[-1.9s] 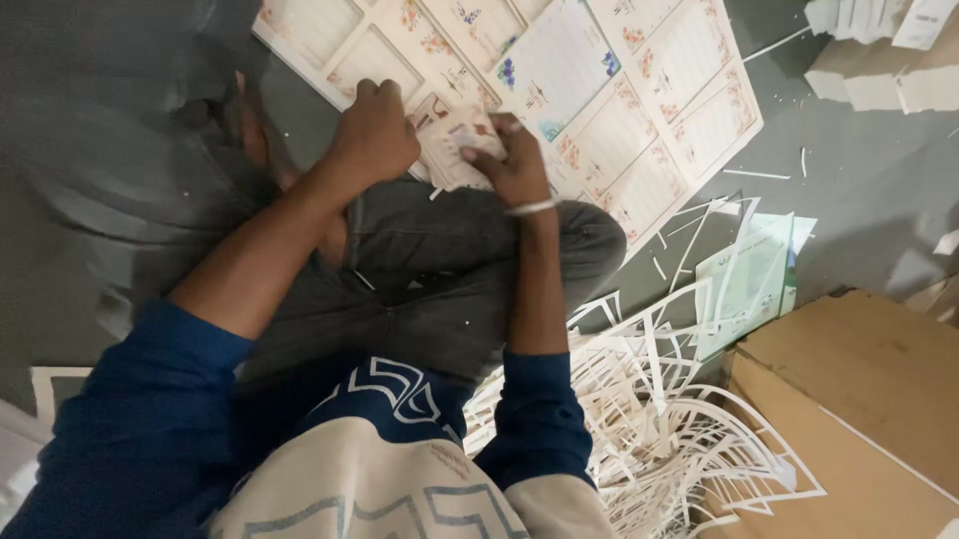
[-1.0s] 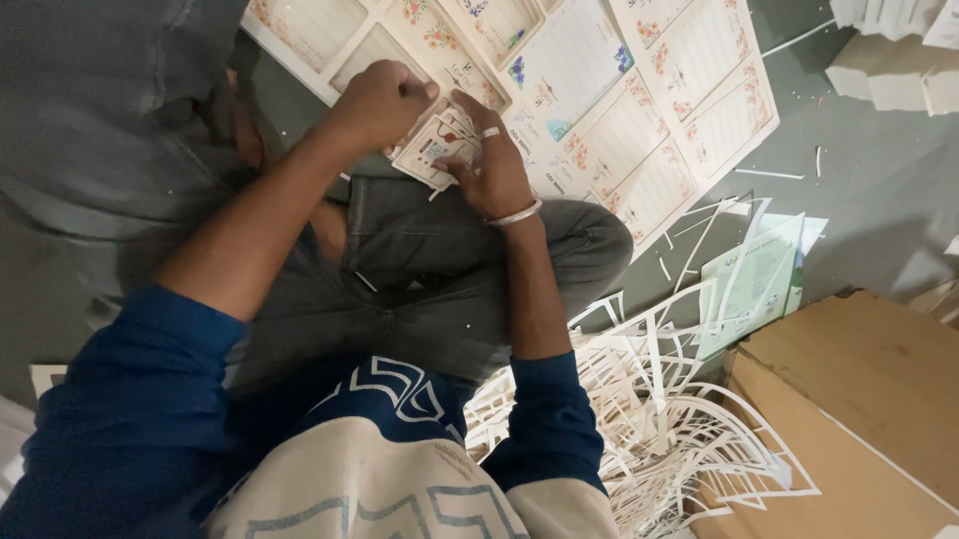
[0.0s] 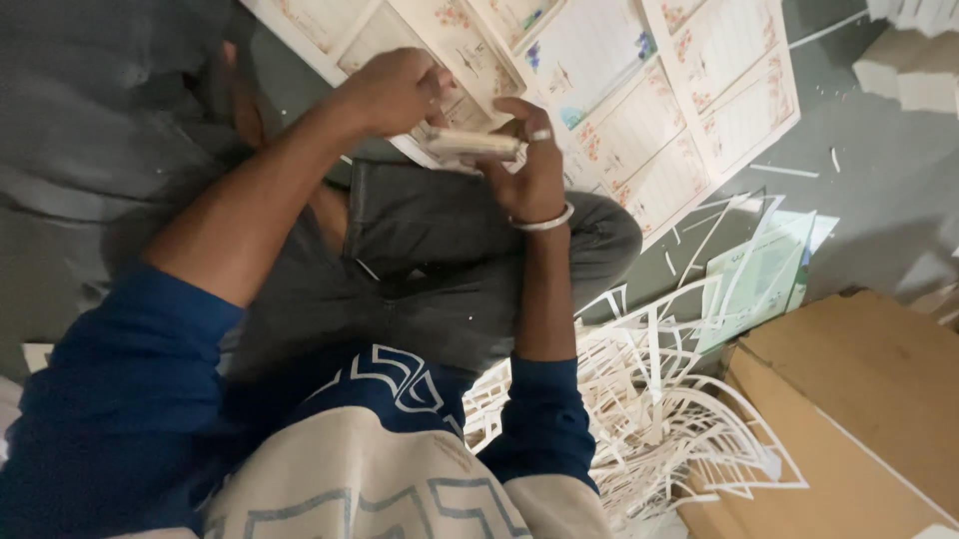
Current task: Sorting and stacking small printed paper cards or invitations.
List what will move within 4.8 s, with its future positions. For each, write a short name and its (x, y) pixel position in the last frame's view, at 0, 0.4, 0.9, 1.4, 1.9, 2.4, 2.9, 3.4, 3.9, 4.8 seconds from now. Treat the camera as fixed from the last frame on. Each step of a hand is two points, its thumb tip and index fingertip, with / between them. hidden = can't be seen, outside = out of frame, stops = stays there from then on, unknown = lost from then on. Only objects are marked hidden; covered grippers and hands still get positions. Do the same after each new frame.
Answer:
stack of small QR code cards: (474, 145) (600, 135) (569, 141) (478, 145) (495, 146) outside hidden hidden hidden hidden
left hand: (446, 75)/(439, 90) (444, 89)/(427, 85) (499, 103)/(487, 50) (481, 86)/(520, 128) (508, 98)/(523, 124) outside outside outside outside outside
right hand: (473, 153)/(500, 107) (594, 138)/(618, 125) (566, 157)/(580, 129) (454, 181)/(525, 83) (520, 136)/(525, 108) (708, 58)/(703, 46) (685, 55)/(671, 41) (795, 59)/(772, 44) outside outside

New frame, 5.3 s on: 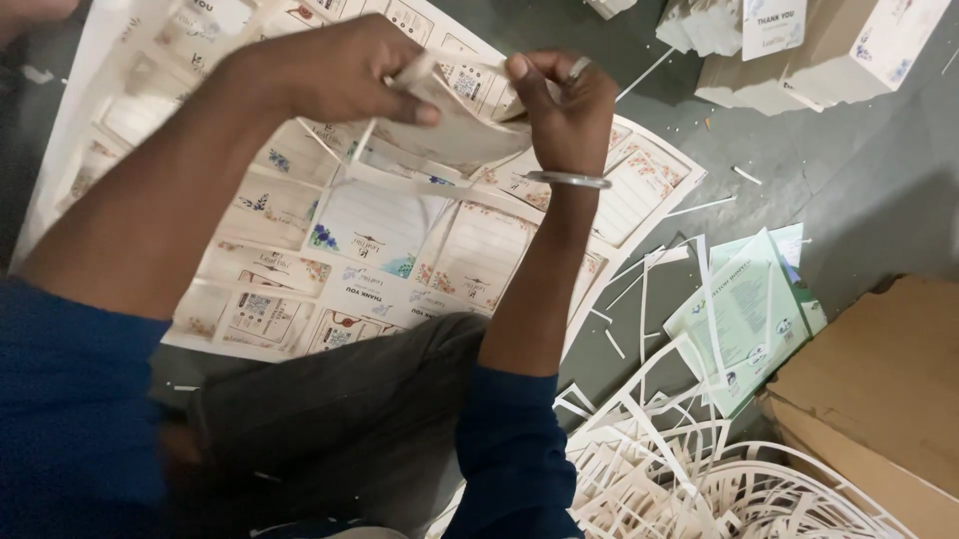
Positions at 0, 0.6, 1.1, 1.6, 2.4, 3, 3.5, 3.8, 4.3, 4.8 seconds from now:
stack of orange floral lined cards: (457, 117) (420, 103) (452, 125) (488, 151) (448, 132) (458, 129) (463, 124) (467, 124) (485, 145) (465, 148)
large die-cut printed card sheets: (345, 183) (335, 183) (347, 195) (364, 205) (374, 196) (364, 195) (376, 196) (376, 198) (374, 202) (388, 205)
left hand: (431, 128)/(407, 115) (444, 12)/(437, 42) (452, 120)/(450, 35) (423, 148)/(434, 141) (414, 114)/(401, 109) (434, 120)/(468, 96) (452, 108)/(411, 105) (457, 109)/(434, 87) (428, 136)/(430, 122) (438, 151)/(456, 118)
right hand: (513, 58)/(516, 70) (445, 116)/(475, 101) (454, 135)/(471, 116) (573, 98)/(511, 72) (520, 131)/(485, 116) (516, 112)/(566, 72) (518, 81)/(547, 61) (535, 82)/(550, 72) (544, 90)/(566, 113) (520, 112)/(527, 102)

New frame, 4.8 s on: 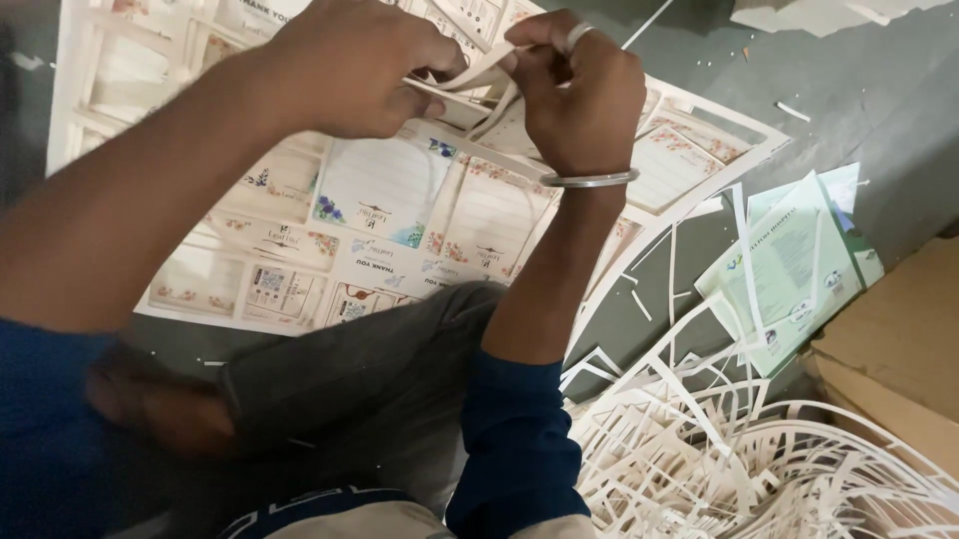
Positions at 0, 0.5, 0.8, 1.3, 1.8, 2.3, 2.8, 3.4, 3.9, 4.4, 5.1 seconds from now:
stack of orange floral lined cards: (454, 99) (460, 80) (464, 84) (398, 89) (486, 60) (469, 111) (556, 94) (546, 98) (563, 122) (554, 156) (610, 190)
left hand: (427, 104)/(445, 65) (477, 25)/(452, 28) (470, 28)/(449, 28) unknown
right hand: (511, 49)/(518, 37) (469, 113)/(532, 40) (432, 133)/(511, 42) (443, 111)/(473, 99) (542, 71)/(588, 49) (484, 129)/(495, 110) (581, 102)/(594, 131) (569, 94)/(582, 82) (644, 97)/(662, 98) (656, 91)/(669, 94) (618, 211)/(652, 203)

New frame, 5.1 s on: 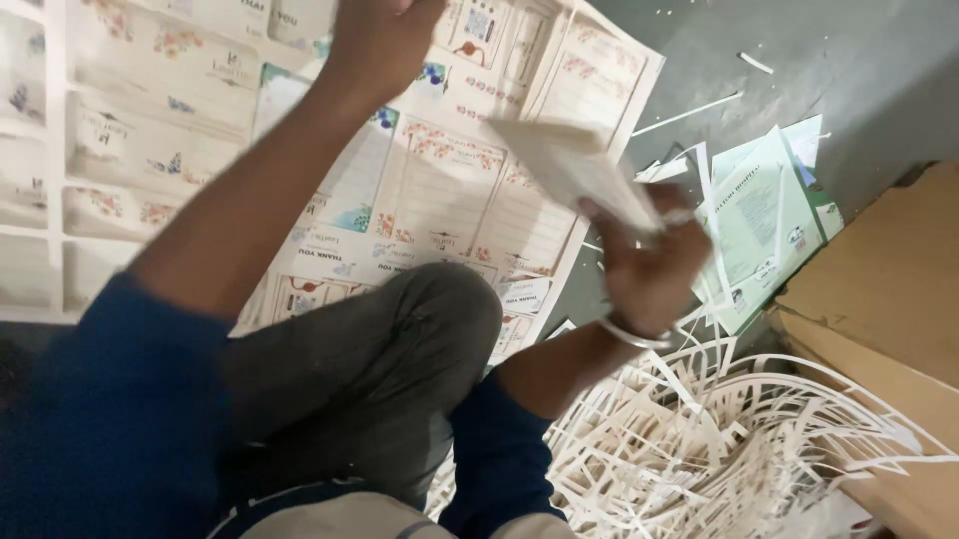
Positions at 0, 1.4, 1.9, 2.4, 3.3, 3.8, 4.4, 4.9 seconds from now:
stack of orange floral lined cards: (572, 172) (611, 95) (610, 99) (627, 118) (618, 190) (617, 234) (614, 207) (596, 187)
large die-cut printed card sheets: hidden (321, 142) (321, 142) (321, 142) (355, 127) (351, 128) (362, 121) (321, 130)
right hand: (581, 194)/(616, 184) (603, 113)/(628, 94) (608, 121)/(630, 98) (640, 144)/(674, 117) (723, 105)/(705, 136) (677, 95)/(658, 135) (700, 166)/(688, 184) (746, 178)/(775, 147)

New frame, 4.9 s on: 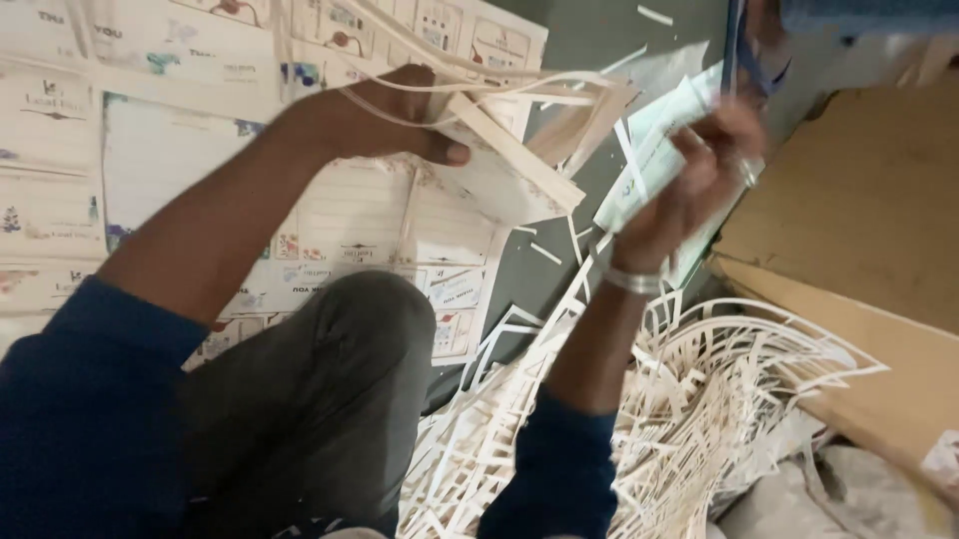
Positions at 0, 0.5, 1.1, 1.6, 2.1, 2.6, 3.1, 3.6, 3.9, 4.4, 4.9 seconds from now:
stack of orange floral lined cards: (502, 168) (487, 182) (748, 199) (436, 193) (475, 206) (414, 30) hidden hidden hidden hidden hidden
stack of blue floral lined cards: (168, 162) (168, 162) (168, 162) (168, 162) (168, 162) (168, 162) (168, 162) (168, 162) (168, 162) (168, 162) (190, 188)
large die-cut printed card sheets: (187, 157) (194, 162) (193, 145) (72, 207) stops
left hand: (461, 164)/(466, 103) (472, 36)/(484, 69) (706, 273)/(680, 293) (412, 213)/(393, 71) (445, 221)/(437, 166) (317, 92)/(288, 41) outside (73, 77)/(41, 53) (64, 180)/(10, 144) (110, 215)/(58, 172) outside
right hand: (638, 137)/(664, 98) (515, 214)/(518, 194) (699, 269)/(687, 242) (482, 218)/(511, 187) (449, 231)/(496, 184) (441, 197)/(453, 159) (267, 206)/(275, 187) (275, 194)/(270, 182) (304, 55)/(316, 34) (426, 36)/(429, 46) (250, 137)/(264, 133)

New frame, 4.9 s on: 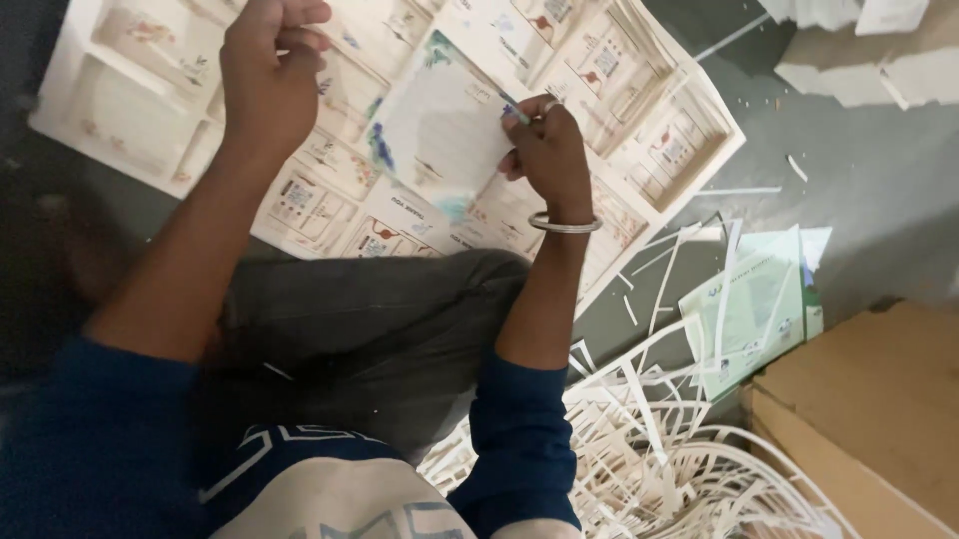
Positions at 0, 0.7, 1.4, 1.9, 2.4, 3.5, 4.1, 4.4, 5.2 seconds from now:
stack of blue floral lined cards: (447, 124) (439, 128) (441, 125) (446, 126) (457, 145) (467, 127) (548, 182) (553, 220) (416, 44)
large die-cut printed card sheets: (397, 120) (397, 120) (397, 120) (413, 108) (431, 113) (403, 109) stops
left hand: (305, 43)/(319, 10) (443, 88)/(409, 39) (438, 91)/(403, 25) (447, 96)/(430, 42) (455, 128)/(459, 99) (466, 106)/(456, 83) (503, 159)/(499, 80) (522, 216)/(530, 185) (338, 112)/(338, 67)
right hand: (515, 111)/(521, 113) (453, 80)/(486, 27) (452, 80)/(495, 37) (468, 58)/(487, 33) (495, 63)/(508, 65) (522, 128)/(556, 89) (590, 204)/(604, 194) (570, 242)/(621, 202) (457, 141)/(477, 100)

